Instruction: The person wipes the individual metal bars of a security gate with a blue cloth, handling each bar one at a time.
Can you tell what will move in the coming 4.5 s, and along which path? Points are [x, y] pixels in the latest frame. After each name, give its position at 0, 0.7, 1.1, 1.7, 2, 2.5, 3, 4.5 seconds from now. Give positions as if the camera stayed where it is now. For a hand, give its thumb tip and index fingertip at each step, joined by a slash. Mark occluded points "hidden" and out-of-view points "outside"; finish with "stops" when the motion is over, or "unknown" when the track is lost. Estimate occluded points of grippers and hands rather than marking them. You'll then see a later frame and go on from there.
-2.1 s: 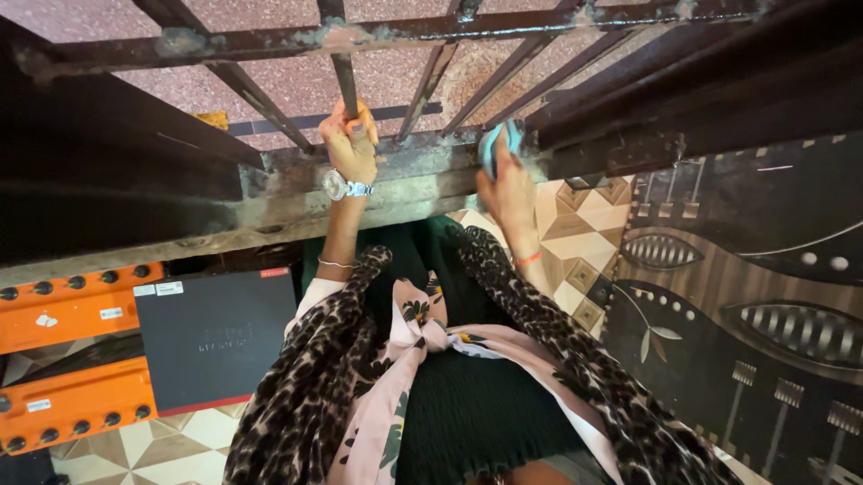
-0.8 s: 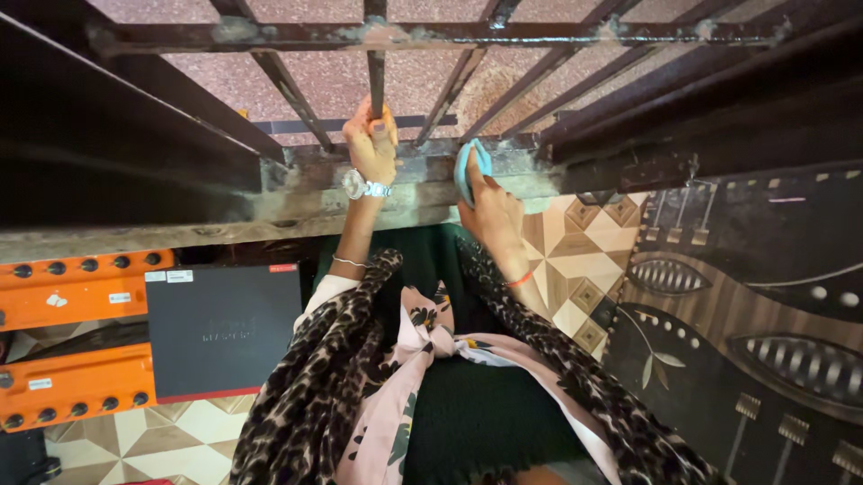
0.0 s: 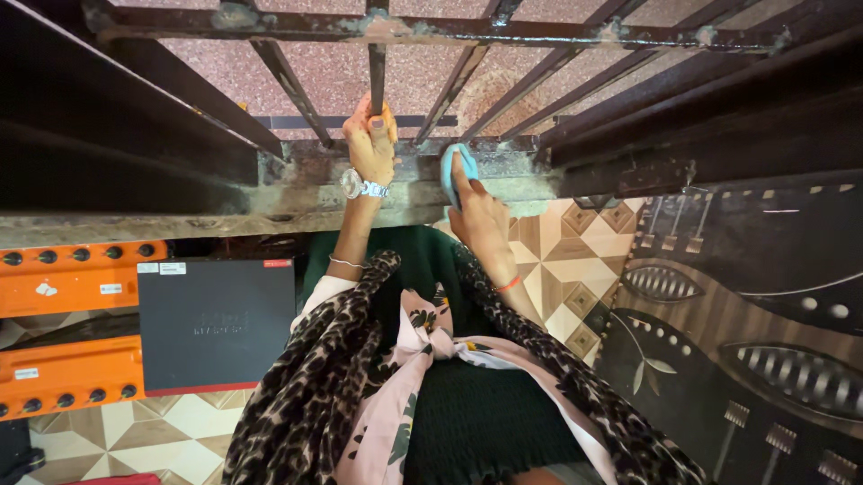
blue cloth: [458, 171] [427, 168] [408, 176] [393, 173] [370, 173] [334, 175] [312, 171] hidden
left hand: [379, 119]/[393, 112] [375, 109]/[388, 112] [355, 110]/[384, 106] [377, 111]/[383, 99] [378, 110]/[384, 101] [382, 111]/[381, 94] stops
right hand: [454, 212]/[460, 150] [428, 207]/[429, 146] [407, 218]/[407, 154] [376, 208]/[379, 192] [357, 204]/[366, 190] [341, 213]/[342, 187] [314, 195]/[305, 156] [365, 210]/[379, 203]

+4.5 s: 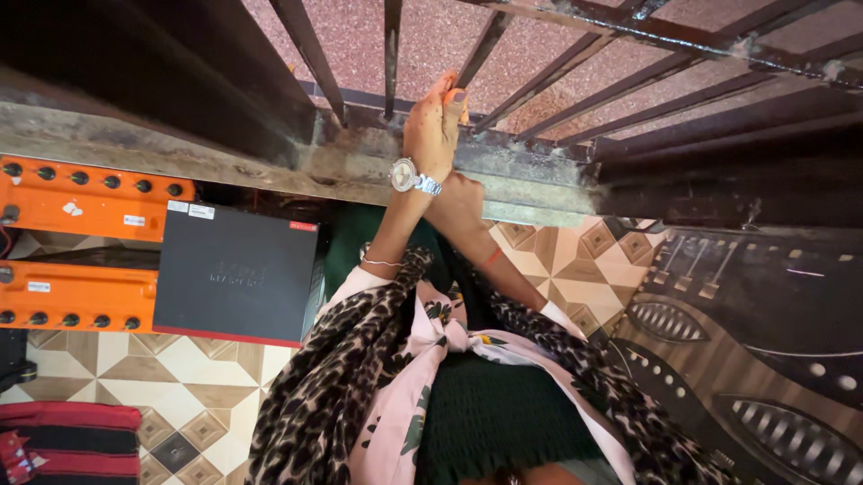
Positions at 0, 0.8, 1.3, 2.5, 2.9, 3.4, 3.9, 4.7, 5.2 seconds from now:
blue cloth: hidden [472, 152] [484, 153] [517, 170] [526, 168] [549, 175] [573, 161] [597, 122] [497, 138]
left hand: [459, 91]/[455, 73] [466, 90]/[468, 94] [463, 89]/[465, 92] [458, 87]/[462, 98] [460, 84]/[463, 98] [459, 89]/[461, 100] [457, 90]/[461, 101] [453, 87]/[457, 93] [453, 87]/[458, 88]
right hand: [413, 189]/[428, 184] [464, 190]/[479, 130] [469, 189]/[501, 127] [499, 206]/[538, 150] [508, 207]/[544, 148] [530, 206]/[571, 155] [550, 189]/[597, 143] [541, 152]/[609, 100] [476, 154]/[489, 132]

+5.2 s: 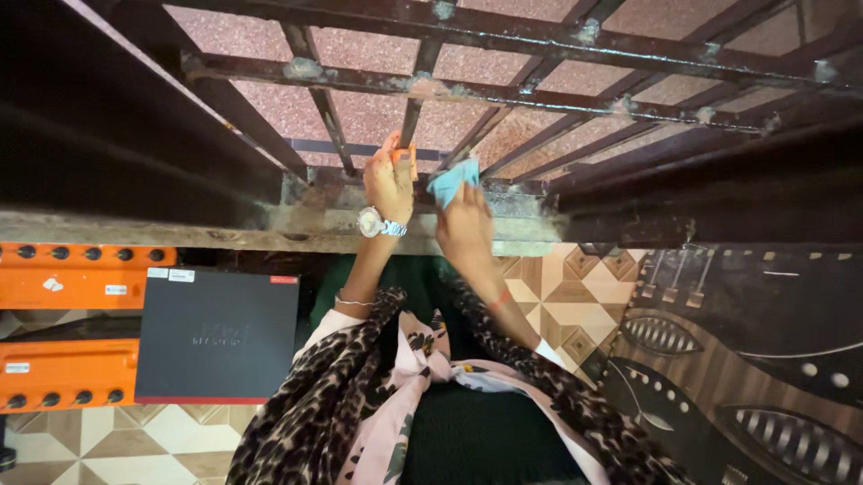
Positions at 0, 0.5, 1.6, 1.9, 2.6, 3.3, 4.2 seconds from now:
blue cloth: [456, 182] [433, 120] [515, 146] [478, 159] [440, 197] [454, 212] [509, 198]
left hand: [407, 143]/[415, 141] [417, 153]/[413, 130] [349, 144]/[332, 114] [356, 140]/[336, 116] [372, 149]/[334, 120] [429, 122]/[420, 119] [421, 121]/[413, 117]
right hand: [439, 198]/[448, 178] [390, 113]/[402, 116] [479, 130]/[480, 137] [447, 148]/[454, 153] [434, 216]/[445, 194] [452, 234]/[463, 209] [504, 218]/[520, 191]

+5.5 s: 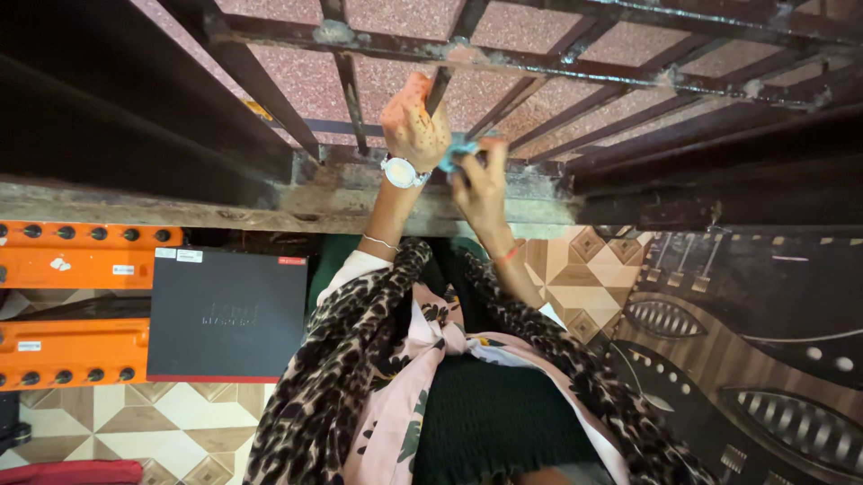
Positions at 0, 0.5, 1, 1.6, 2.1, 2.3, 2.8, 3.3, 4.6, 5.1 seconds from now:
blue cloth: [460, 150] [593, 111] [547, 154] [559, 159] [527, 167] [521, 160] [471, 173] [452, 187] [347, 155] [456, 164]
left hand: [435, 91]/[428, 84] [433, 91]/[426, 87] [430, 92]/[425, 85] [428, 98]/[414, 83] [428, 99]/[422, 93] [429, 100]/[422, 92] [427, 103]/[410, 84] [434, 105]/[416, 86] [444, 121]/[436, 99] [439, 118]/[431, 96]
right hand: [454, 173]/[457, 161] [572, 102]/[602, 103] [544, 172]/[551, 166] [558, 156]/[562, 159] [504, 195]/[522, 166] [510, 191]/[520, 158] [478, 200]/[471, 178] [458, 211]/[445, 190] [354, 178]/[339, 155] [434, 204]/[427, 178]

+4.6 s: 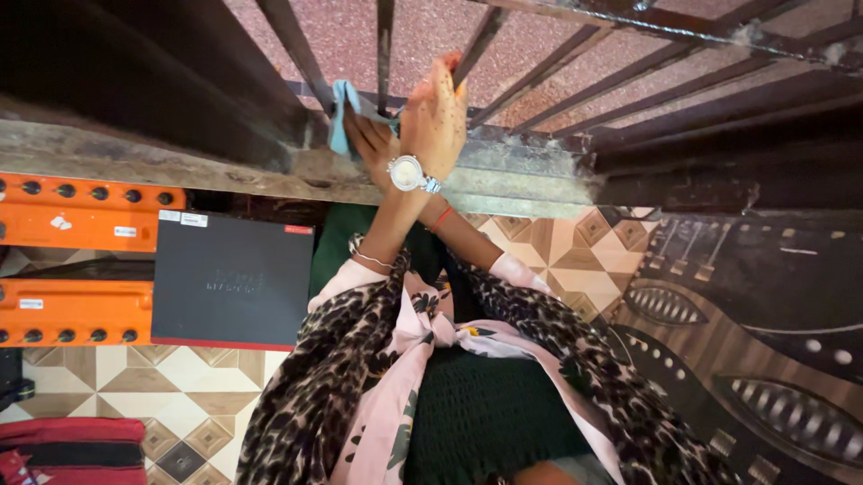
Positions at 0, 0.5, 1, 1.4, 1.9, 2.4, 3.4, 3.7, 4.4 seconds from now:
blue cloth: [353, 117] [470, 133] [565, 152] [484, 138] [356, 124] [464, 116] [560, 146] [568, 149] [590, 92]
right hand: [360, 143]/[345, 117] [444, 176]/[439, 147] [551, 181]/[572, 144] [455, 185]/[456, 148] [372, 164]/[374, 131] [419, 173]/[428, 140] [564, 174]/[577, 135] [567, 175]/[573, 143] [595, 110]/[621, 85]

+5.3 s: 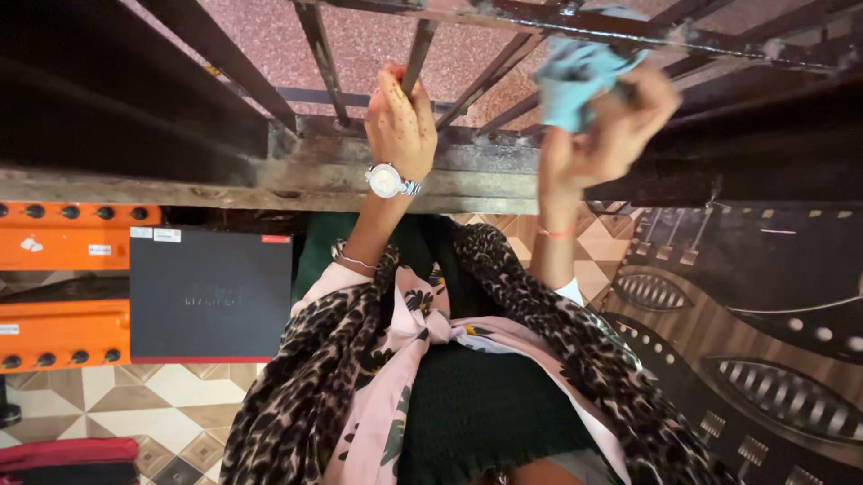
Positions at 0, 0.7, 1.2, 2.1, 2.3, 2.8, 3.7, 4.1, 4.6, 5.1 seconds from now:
blue cloth: [584, 74] [688, 90] [534, 148] [499, 149] [493, 146] [453, 146] [456, 134] [356, 142] [336, 156] hidden
right hand: [569, 78]/[586, 86] [678, 91]/[711, 93] [538, 166]/[542, 145] [502, 175]/[500, 142] [489, 168]/[496, 127] [454, 176]/[449, 136] [398, 160]/[399, 131] [372, 164]/[357, 130] [354, 177]/[331, 152] [376, 166]/[361, 143]

